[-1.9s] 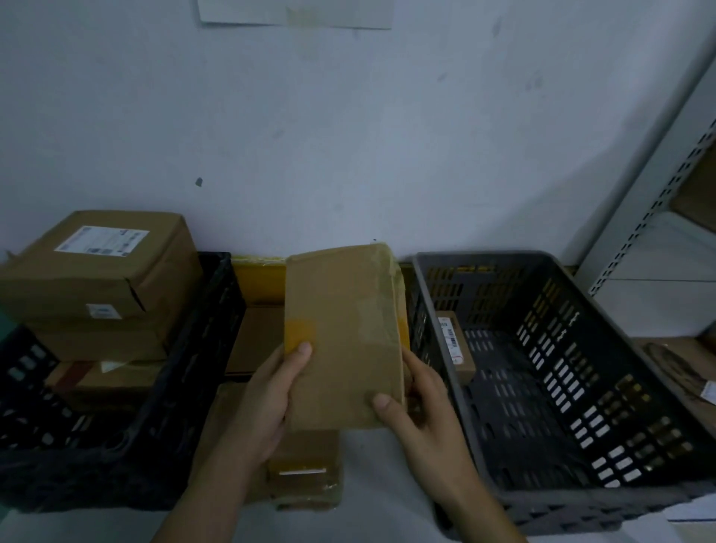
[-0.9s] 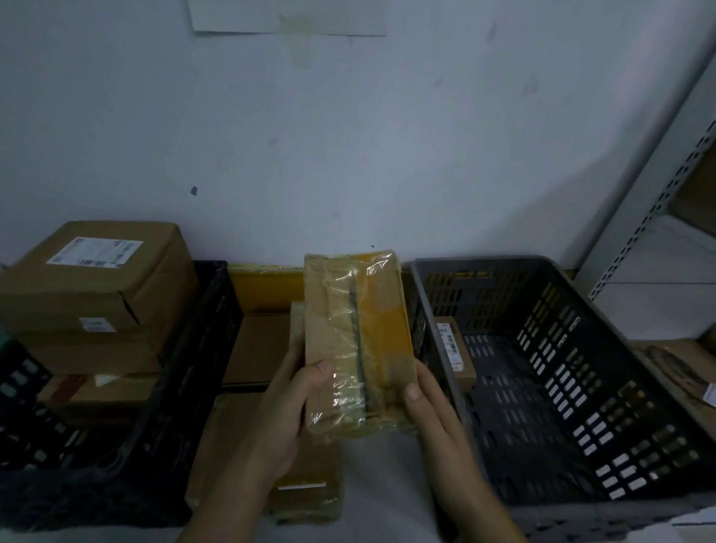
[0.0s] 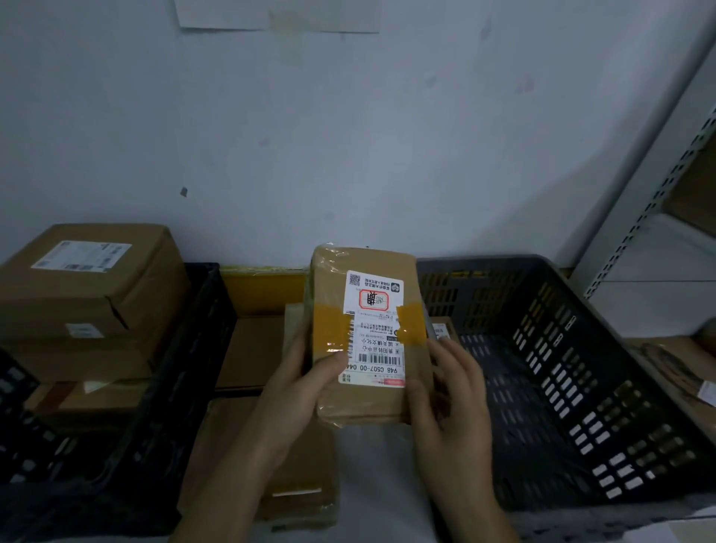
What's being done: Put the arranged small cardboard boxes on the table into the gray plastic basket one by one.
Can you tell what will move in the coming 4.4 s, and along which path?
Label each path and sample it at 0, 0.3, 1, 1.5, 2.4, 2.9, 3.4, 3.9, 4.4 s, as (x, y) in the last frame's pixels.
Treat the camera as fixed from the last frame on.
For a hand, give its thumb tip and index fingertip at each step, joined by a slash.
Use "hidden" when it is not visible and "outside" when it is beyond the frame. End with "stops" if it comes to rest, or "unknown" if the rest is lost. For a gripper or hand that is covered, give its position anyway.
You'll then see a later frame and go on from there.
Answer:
cardboard box with orange tape and red-stamped label: (369, 334) (391, 333) (539, 317) (523, 308) (490, 336) (498, 344) stops
small cardboard box with blue-and-white label: (300, 465) (300, 465) (300, 465) (300, 465) (300, 465) (300, 465) (300, 465) (301, 428) (312, 379)
left hand: (355, 352)/(333, 312) (377, 354)/(359, 312) unknown
right hand: (411, 385)/(426, 346) (434, 377)/(445, 338) (519, 382)/(565, 331) (511, 345)/(534, 315) (474, 365)/(495, 345) (470, 334)/(479, 312) (368, 356)/(384, 316) (345, 427)/(367, 387) (336, 404)/(334, 392)

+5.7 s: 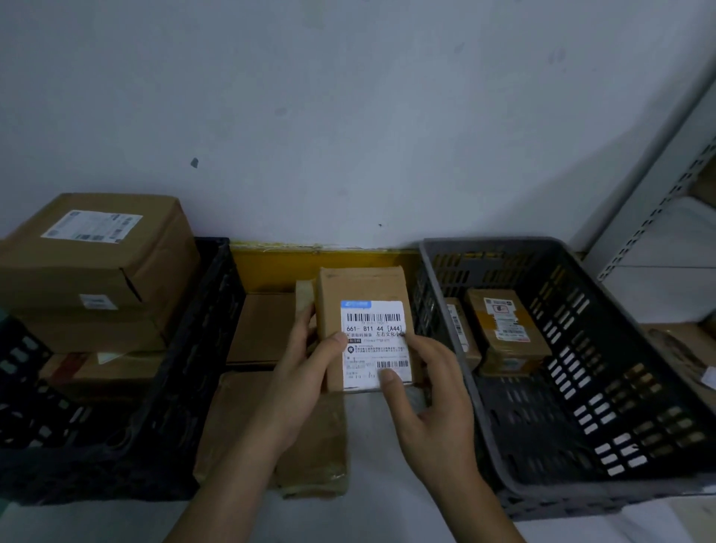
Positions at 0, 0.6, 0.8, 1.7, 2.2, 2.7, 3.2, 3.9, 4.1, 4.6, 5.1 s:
small cardboard box with blue-and-white label: (365, 328) (527, 309) (528, 294) (450, 300) (459, 305) stops
long cardboard box wrapped in clear tape: (314, 448) (314, 448) (314, 448) (314, 448) (314, 448) (314, 448) (312, 415) (331, 388) (334, 377) (351, 363) (359, 352)
left hand: (346, 333)/(323, 296) (496, 315)/(463, 282) (482, 324)/(449, 284) (474, 335)/(430, 294) (440, 323)/(399, 297) (350, 391)/(303, 358) (358, 451)/(309, 409) (321, 436)/(293, 380) (310, 432)/(291, 372) (318, 398)/(297, 352) (341, 372)/(320, 334)
right hand: (384, 372)/(405, 337) (501, 359)/(553, 315) (504, 328)/(545, 293) (430, 319)/(455, 298) (451, 288)/(464, 267) (369, 314)/(388, 280) (361, 415)/(386, 381) (354, 424)/(358, 398) (352, 424)/(360, 384) (351, 418)/(402, 356) (354, 424)/(400, 365)

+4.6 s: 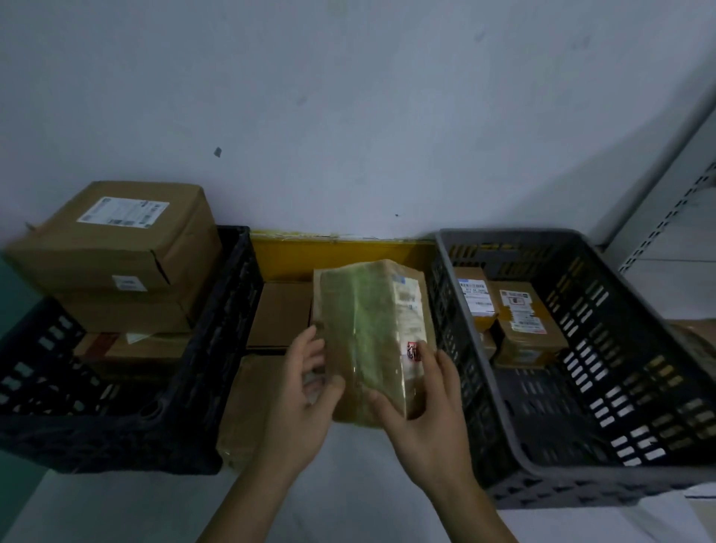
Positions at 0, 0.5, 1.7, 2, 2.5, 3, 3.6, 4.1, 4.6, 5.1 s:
long cardboard box wrapped in clear tape: (373, 341) (382, 330) (582, 369) (560, 381) (505, 393) (496, 394) (515, 397) stops
wide taped cardboard box with label and small red sticker: (251, 409) (251, 409) (251, 409) (251, 409) (251, 409) (251, 409) (251, 409) (251, 409) (267, 401) (274, 400)
left hand: (339, 377)/(319, 332) (362, 351)/(341, 315) (523, 360)/(494, 323) (515, 357)/(487, 322) (511, 357)/(487, 319) (512, 359)/(488, 319) (417, 351)/(384, 323) (298, 411)/(253, 378) (309, 430)/(258, 400) (298, 432)/(255, 392)
right hand: (372, 395)/(420, 339) (375, 398)/(419, 346) (567, 406)/(590, 360) (551, 417)/(561, 372) (490, 441)/(496, 385) (498, 441)/(489, 384) (456, 330)/(462, 290) (329, 391)/(349, 355) (320, 423)/(342, 387) (329, 410)/(351, 381)

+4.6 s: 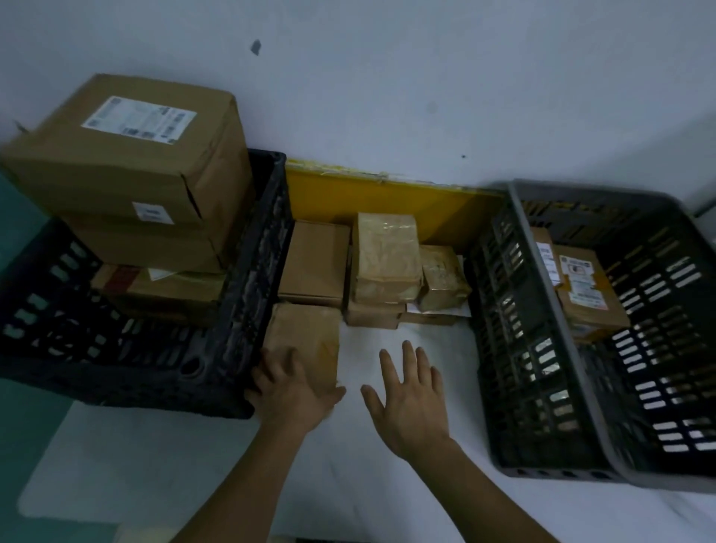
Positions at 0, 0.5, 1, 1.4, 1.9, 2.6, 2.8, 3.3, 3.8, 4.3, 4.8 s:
wide taped cardboard box with label and small red sticker: (301, 353) (316, 358) (405, 315) (424, 302) (443, 289) (699, 287) outside (673, 253) (615, 261) (621, 259) (617, 264)
left hand: (347, 388)/(290, 350) (347, 397)/(295, 347) (384, 372)/(361, 309) (384, 346)/(377, 300) (410, 310)/(381, 244) (677, 313)/(619, 224) outside/(698, 237) (604, 300)/(568, 248) (590, 305)/(553, 255) (596, 297)/(552, 252) (457, 286)/(422, 254)
right hand: (365, 385)/(386, 348) (380, 377)/(397, 344) (417, 364)/(401, 341) (434, 357)/(436, 315) (474, 354)/(511, 299) (615, 381)/outside (670, 356)/outside (641, 291)/(674, 262) (580, 285)/(618, 259) (602, 271)/(617, 256) (515, 250)/(530, 221)

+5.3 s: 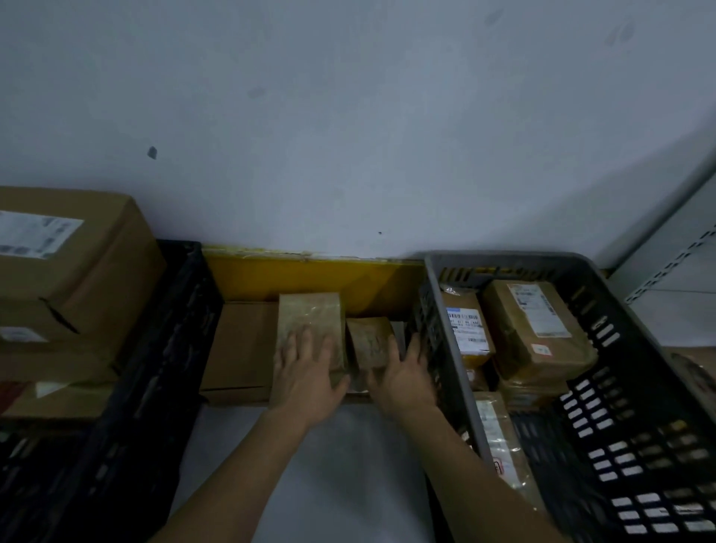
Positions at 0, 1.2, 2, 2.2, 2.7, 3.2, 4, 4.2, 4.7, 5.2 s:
small tape-wrapped box with yellowish label: (371, 344) (380, 331) (387, 367) (387, 368) (368, 367) (405, 363) (551, 384) (559, 345) (480, 292) (465, 294)
left hand: (348, 373)/(328, 331) (352, 335)/(328, 319) (369, 382)/(346, 331) (373, 388)/(334, 320) (358, 395)/(349, 346) (387, 377)/(343, 312) (521, 383)/(502, 337) (493, 374)/(461, 327) (480, 368)/(440, 322) (475, 369)/(438, 324)
right hand: (365, 368)/(393, 334) (359, 367)/(396, 328) (402, 423)/(430, 360) (382, 440)/(442, 357) (390, 466)/(413, 368) (366, 464)/(453, 353) (522, 450)/(588, 393) (534, 386)/(596, 342) (464, 306)/(489, 291) (463, 304)/(482, 286)

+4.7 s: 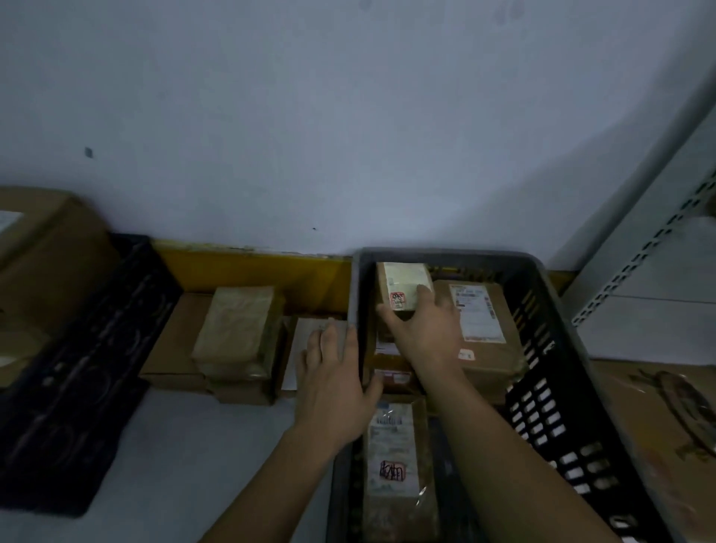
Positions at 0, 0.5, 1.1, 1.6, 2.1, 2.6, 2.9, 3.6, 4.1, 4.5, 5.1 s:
white padded envelope: (310, 350) (310, 350) (310, 350) (310, 350) (310, 350) (317, 359) (298, 315) (226, 314) (299, 350) (454, 353) (474, 317)
left hand: (380, 369)/(348, 320) (377, 370)/(347, 322) (323, 357)/(301, 318) (256, 371)/(250, 332) (251, 371)/(255, 345) (251, 381)/(251, 347) (254, 368)/(250, 342) (218, 339)/(212, 307) (287, 361)/(283, 320) (368, 375)/(358, 317) (394, 384)/(375, 339)
right hand: (380, 304)/(419, 291) (385, 303)/(417, 286) (356, 308)/(387, 278) (283, 356)/(315, 322) (299, 404)/(325, 369) (314, 404)/(318, 386) (310, 358)/(312, 342) (284, 370)/(314, 346) (349, 407)/(370, 371) (492, 404)/(517, 367) (506, 342)/(508, 319)

